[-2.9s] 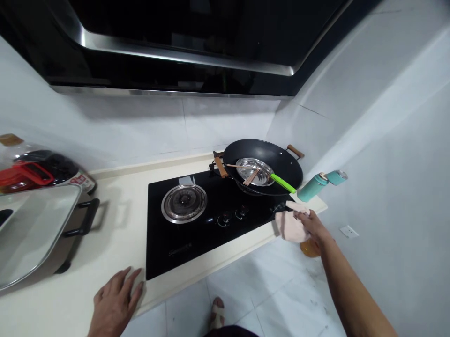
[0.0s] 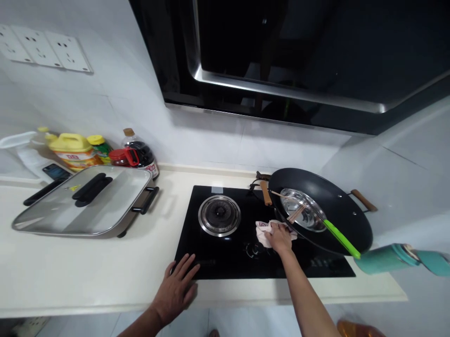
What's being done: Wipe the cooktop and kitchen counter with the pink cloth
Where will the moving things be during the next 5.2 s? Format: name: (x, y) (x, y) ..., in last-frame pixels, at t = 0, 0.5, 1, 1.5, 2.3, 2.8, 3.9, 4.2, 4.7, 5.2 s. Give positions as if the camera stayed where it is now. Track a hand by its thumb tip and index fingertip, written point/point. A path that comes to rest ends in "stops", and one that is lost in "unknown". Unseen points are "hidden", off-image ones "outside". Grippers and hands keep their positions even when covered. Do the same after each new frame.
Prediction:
pink cloth: (272, 233) (256, 219) (222, 251) (269, 269) (210, 261) (232, 235) (254, 217) (229, 240) (279, 278) (284, 243)
right hand: (268, 232)/(272, 224) (245, 219)/(252, 215) (212, 268)/(219, 253) (271, 276)/(274, 263) (204, 277)/(207, 265) (238, 236)/(234, 229) (248, 227)/(253, 217) (219, 255)/(221, 242) (284, 284)/(284, 272) (279, 236)/(281, 233)

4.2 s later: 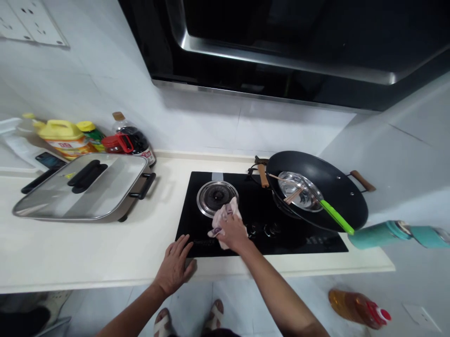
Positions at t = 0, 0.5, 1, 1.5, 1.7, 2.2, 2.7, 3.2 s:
pink cloth: (226, 222) (274, 254) (279, 223) (259, 204) (255, 199) (214, 224) (202, 235) (212, 230)
left hand: (190, 258)/(193, 242) (191, 257)/(192, 243) (191, 258)/(193, 243) (190, 259)/(192, 244) (190, 260)/(193, 245) (191, 260)/(192, 241) (186, 253)/(180, 236) (235, 250)/(233, 229)
right hand: (216, 236)/(219, 224) (278, 259)/(278, 249) (275, 217)/(277, 214) (251, 200)/(257, 194) (245, 195)/(250, 191) (195, 237)/(205, 221) (261, 246)/(257, 244) (279, 243)/(286, 239)

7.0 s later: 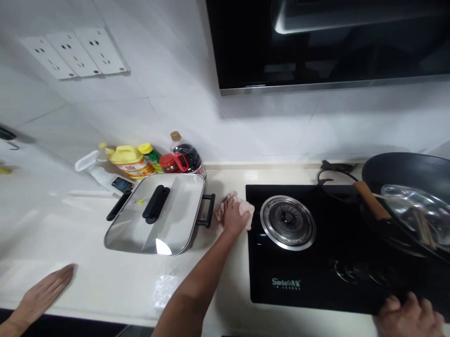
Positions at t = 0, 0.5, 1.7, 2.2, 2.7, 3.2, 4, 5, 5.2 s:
pink cloth: (234, 212) (261, 258) (201, 292) (166, 301) (250, 309) (242, 320) (344, 320) (385, 309) (435, 312)
left hand: (246, 213)/(240, 203) (286, 282)/(283, 258) (217, 298)/(214, 272) (179, 290)/(163, 285) (274, 317)/(247, 294) (191, 316)/(187, 299) (273, 298)/(269, 278) (272, 294)/(272, 270) unknown

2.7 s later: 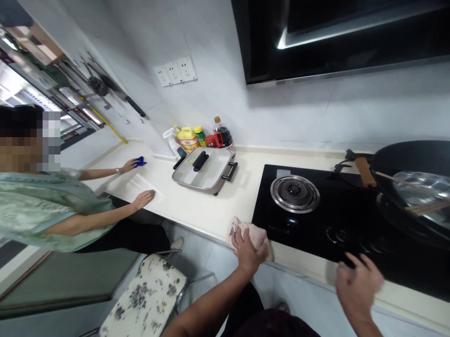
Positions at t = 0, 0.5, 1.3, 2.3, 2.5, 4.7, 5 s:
pink cloth: (247, 237) (241, 239) (320, 265) (365, 270) (425, 288) outside (355, 261)
left hand: (263, 245)/(248, 229) (210, 224)/(209, 218) (264, 232)/(265, 222) (265, 231)/(269, 218) unknown

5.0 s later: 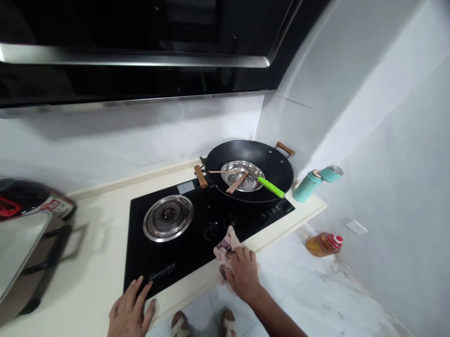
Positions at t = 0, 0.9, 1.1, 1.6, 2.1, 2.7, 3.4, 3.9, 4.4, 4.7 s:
pink cloth: (230, 253) (239, 215) (221, 209) (208, 202) (193, 233) (220, 254) (225, 229) (228, 215) (223, 210) (233, 213)
right hand: (225, 265)/(228, 255) (231, 212)/(228, 205) (215, 210)/(214, 201) (199, 201)/(201, 195) (181, 239)/(181, 227) (218, 260)/(216, 250) unknown

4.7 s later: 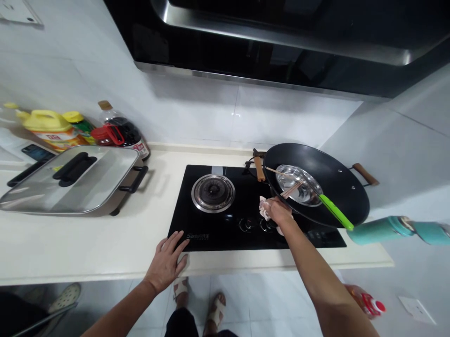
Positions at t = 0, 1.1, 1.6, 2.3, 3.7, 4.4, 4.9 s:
pink cloth: (272, 213) (259, 244) (289, 254) (265, 210) (267, 246) (215, 244) (213, 241)
right hand: (262, 202)/(264, 206) (255, 231)/(261, 222) (286, 243)/(284, 234) (258, 212)/(253, 204) (261, 253)/(263, 242) (229, 238)/(225, 224) (195, 249)/(209, 225)

